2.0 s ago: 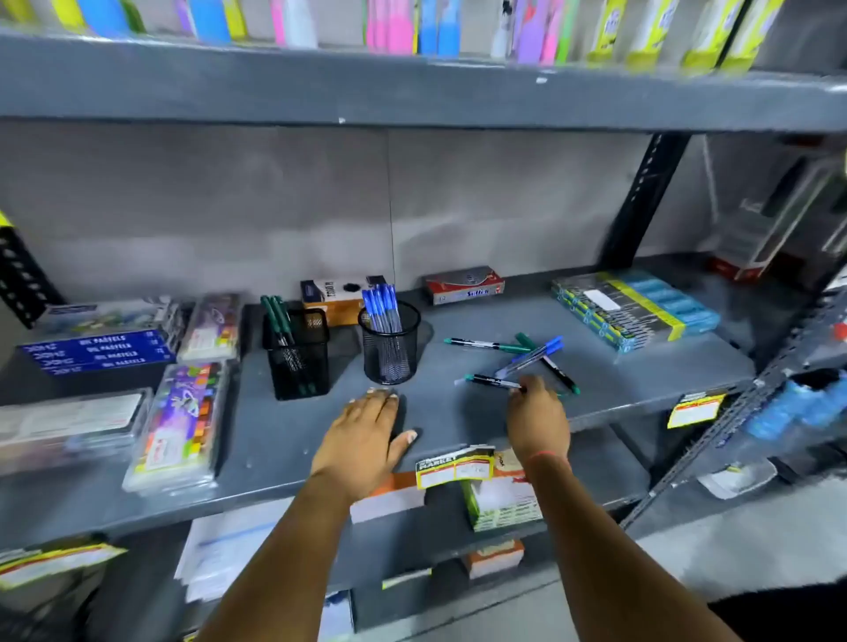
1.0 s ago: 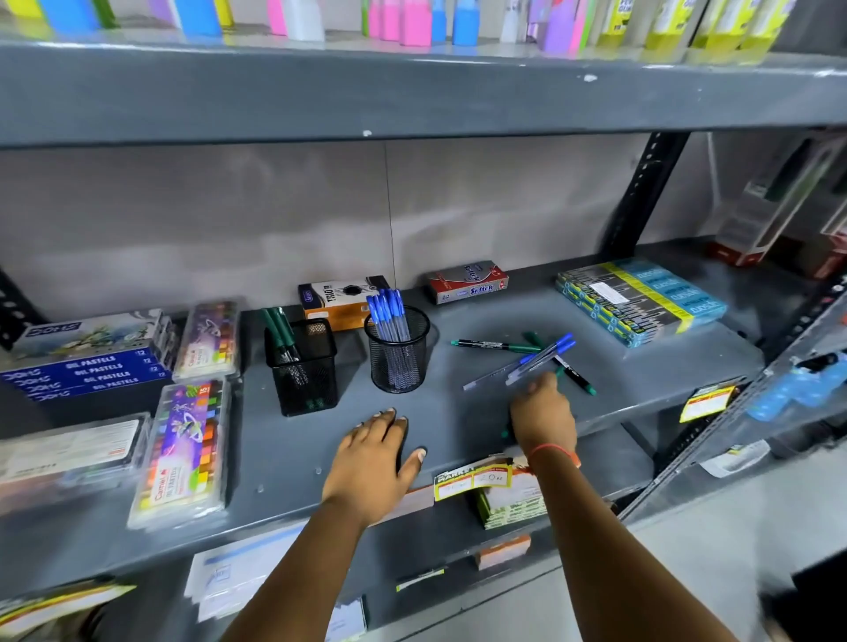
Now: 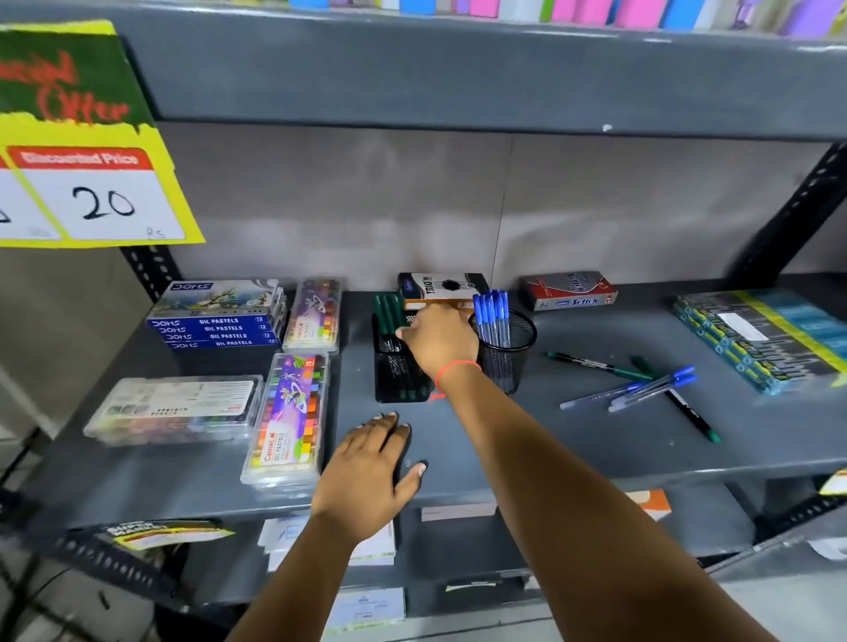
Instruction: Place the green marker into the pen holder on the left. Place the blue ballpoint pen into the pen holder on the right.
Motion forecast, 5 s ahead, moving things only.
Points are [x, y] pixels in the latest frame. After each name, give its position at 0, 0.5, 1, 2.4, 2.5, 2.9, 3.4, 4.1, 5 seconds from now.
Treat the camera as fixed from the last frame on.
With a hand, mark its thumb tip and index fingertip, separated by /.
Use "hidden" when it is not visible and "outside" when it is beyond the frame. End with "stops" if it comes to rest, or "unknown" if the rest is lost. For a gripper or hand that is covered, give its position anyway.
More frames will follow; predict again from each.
green marker: [676, 398] [676, 398] [662, 396] [429, 295] [429, 302] hidden hidden hidden hidden
blue ballpoint pen: [652, 392] [652, 392] [652, 392] [652, 392] [652, 392] [652, 392] [646, 410] [640, 370] hidden
left hand: [418, 464]/[402, 429] [492, 459]/[478, 418] [503, 456]/[490, 415] [427, 452]/[413, 412] [427, 452]/[412, 414] [427, 454]/[412, 415] [490, 448]/[466, 408] stops
right hand: [402, 324]/[418, 334] [630, 369]/[634, 376] [684, 414]/[692, 410] [432, 324]/[428, 325] [428, 329]/[431, 327] [446, 314]/[443, 316] [612, 407]/[633, 407] [628, 368]/[629, 374] [611, 378]/[612, 380]

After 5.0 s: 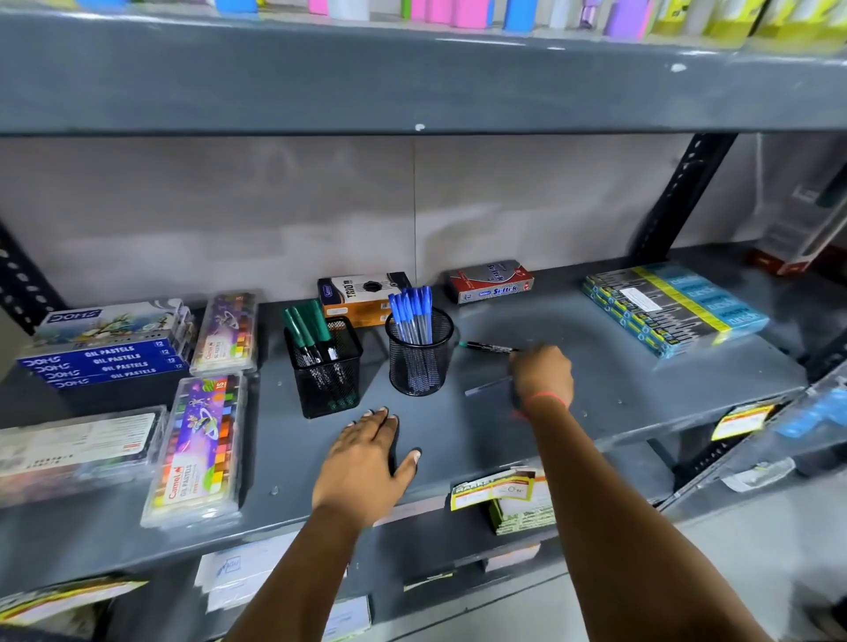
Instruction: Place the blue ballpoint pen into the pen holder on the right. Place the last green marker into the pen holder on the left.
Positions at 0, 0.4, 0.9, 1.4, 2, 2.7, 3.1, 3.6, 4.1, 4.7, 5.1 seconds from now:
green marker: [500, 349] [500, 349] [500, 349] [500, 349] [500, 349] [500, 349] [500, 349] [476, 361] [471, 396] [445, 286] [310, 315]
blue ballpoint pen: [544, 380] [544, 375] [457, 290] [437, 327] [437, 327] hidden hidden hidden hidden hidden hidden
blue ballpoint pen: [503, 383] [503, 383] [503, 383] [503, 383] [513, 391] [436, 309] hidden hidden hidden hidden hidden
left hand: [415, 445]/[394, 405] [414, 444]/[395, 405] [416, 445]/[394, 406] [415, 445]/[393, 407] [415, 445]/[395, 407] [391, 446]/[374, 407] [390, 445]/[372, 406] [390, 447]/[371, 407] [389, 446]/[372, 408] [364, 446]/[346, 410] [363, 444]/[346, 409]
right hand: [525, 361]/[529, 363] [542, 388]/[541, 397] [449, 305]/[453, 314] [492, 363]/[509, 360] [522, 389]/[528, 379] [442, 311]/[437, 318] [499, 327]/[502, 321] [491, 361]/[489, 349] [496, 386]/[485, 371] [433, 307]/[435, 298] [327, 330]/[341, 340]

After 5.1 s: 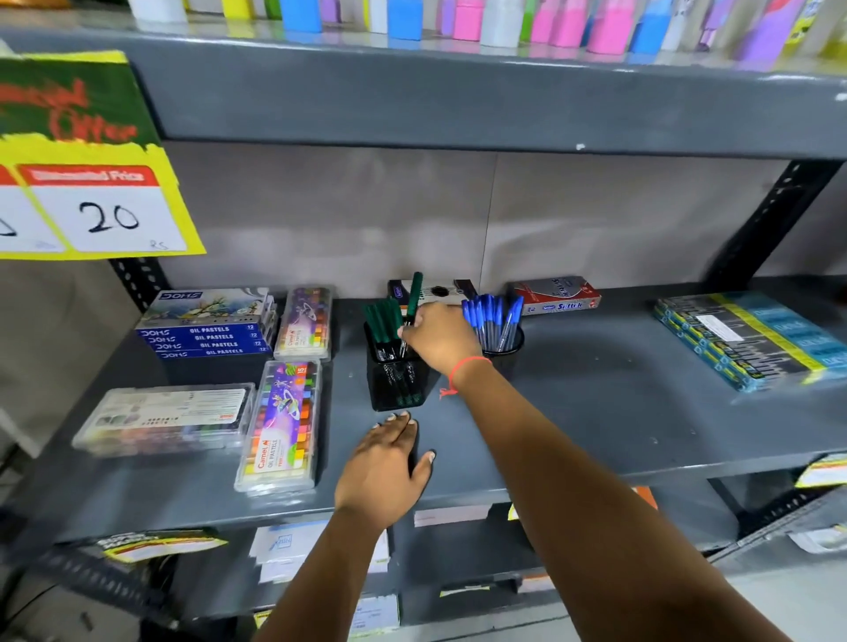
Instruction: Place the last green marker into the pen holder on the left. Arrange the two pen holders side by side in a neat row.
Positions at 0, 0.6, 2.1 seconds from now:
square black mesh pen holder: [398, 365] [398, 365] [387, 418]
round black mesh pen holder: [494, 357] [494, 357] [511, 412]
left hand: [430, 443]/[413, 406] [401, 413]/[346, 379] [428, 441]/[344, 431]
right hand: [406, 329]/[420, 340] [499, 359]/[533, 335] [477, 437]/[531, 394]

